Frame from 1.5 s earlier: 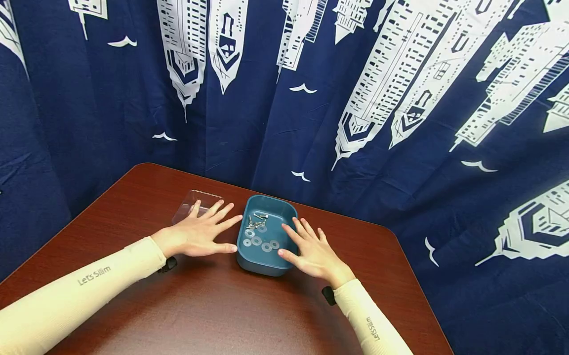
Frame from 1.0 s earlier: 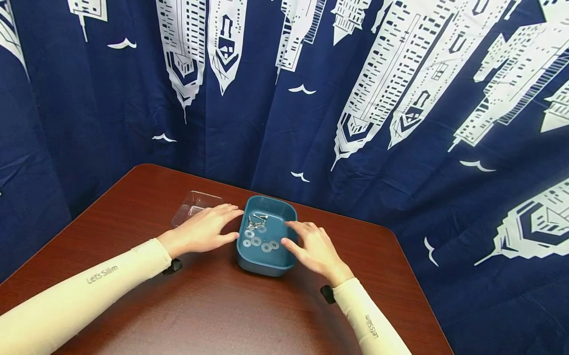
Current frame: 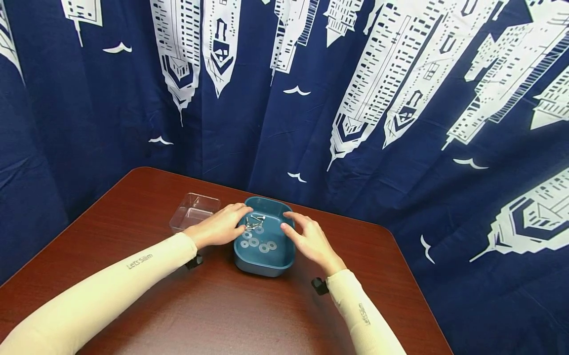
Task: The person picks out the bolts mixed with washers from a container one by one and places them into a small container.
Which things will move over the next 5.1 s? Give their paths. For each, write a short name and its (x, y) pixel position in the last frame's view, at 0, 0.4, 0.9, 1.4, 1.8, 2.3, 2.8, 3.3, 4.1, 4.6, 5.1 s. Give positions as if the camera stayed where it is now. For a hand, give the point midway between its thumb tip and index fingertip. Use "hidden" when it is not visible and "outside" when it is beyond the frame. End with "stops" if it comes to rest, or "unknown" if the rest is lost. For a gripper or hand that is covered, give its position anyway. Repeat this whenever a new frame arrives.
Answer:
right hand: (288, 219) (289, 212) (284, 198) (275, 197) (271, 200) (270, 205) (268, 209) (268, 213) stops

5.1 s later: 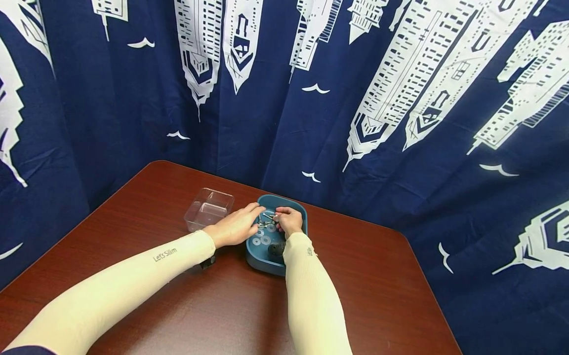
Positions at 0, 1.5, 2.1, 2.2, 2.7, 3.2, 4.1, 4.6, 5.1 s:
small silver bolt: (271, 214) (272, 214) (274, 212) (274, 211) (273, 202) (268, 196) (254, 193) (246, 191) (239, 190)
right hand: (281, 214) (281, 213) (282, 210) (282, 209) (282, 199) (277, 193) (263, 190) (255, 188) (249, 188)

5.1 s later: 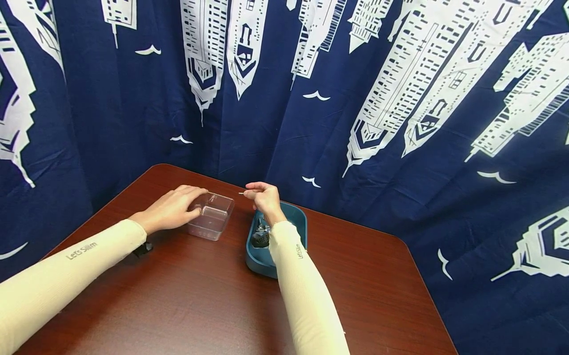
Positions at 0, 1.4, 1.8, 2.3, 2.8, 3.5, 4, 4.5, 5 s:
small silver bolt: (241, 193) (228, 195) (224, 198) (216, 226) stops
left hand: (210, 200) (209, 205) (209, 205) (209, 205) (210, 206) (211, 205) (215, 205) (225, 204) (239, 206)
right hand: (251, 191) (237, 192) (233, 194) (237, 195) (244, 194) (258, 195) (268, 198) (275, 200) (281, 203)

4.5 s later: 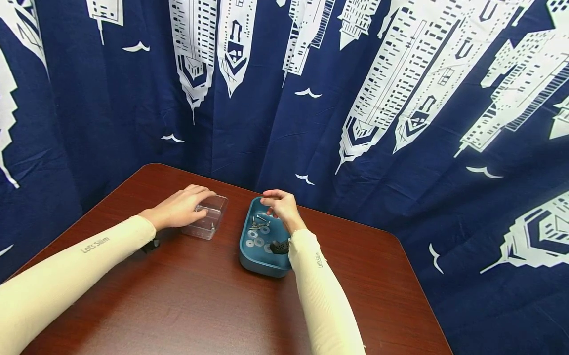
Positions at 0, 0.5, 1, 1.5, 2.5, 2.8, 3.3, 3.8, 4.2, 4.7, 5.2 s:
left hand: (217, 202) (232, 204) (244, 207) (257, 212) (260, 218) unknown
right hand: (268, 198) (274, 200) (278, 203) (281, 206) (276, 209) (275, 212) (274, 216) (274, 219) stops

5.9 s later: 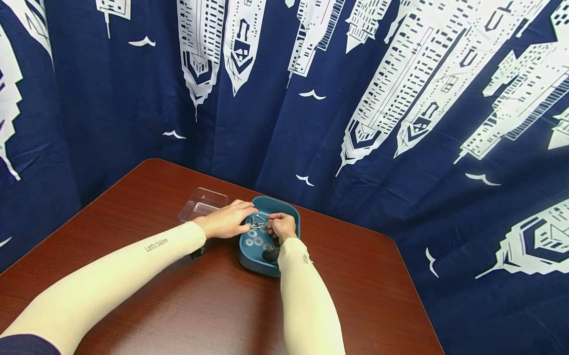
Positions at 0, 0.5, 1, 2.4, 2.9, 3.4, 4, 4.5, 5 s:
small silver bolt: (265, 224) (266, 223) (269, 221) (269, 212) (267, 209) (260, 206) (255, 203) (247, 201) (241, 200)
left hand: (261, 219) (261, 219) (261, 219) (260, 217) (256, 214) (245, 208) (230, 203) (217, 199) (209, 198)
right hand: (273, 221) (274, 219) (276, 216) (276, 207) (272, 204) (267, 201) (261, 199) (254, 197) (248, 196)

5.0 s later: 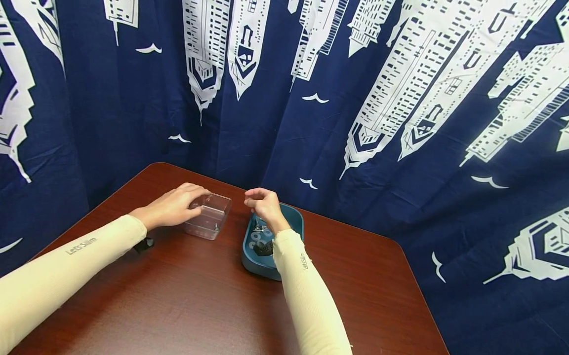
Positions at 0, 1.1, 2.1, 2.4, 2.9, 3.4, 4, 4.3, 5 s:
small silver bolt: (244, 202) (233, 200) (222, 200) (220, 200) (206, 216) (206, 216) (206, 216) (206, 216) hidden
left hand: (212, 201) (204, 205) (205, 205) (205, 204) (205, 204) (205, 204) (206, 203) (209, 202) (228, 204)
right hand: (251, 199) (240, 197) (230, 198) (228, 198) (228, 197) (238, 198) (246, 199) (251, 200) (261, 202)

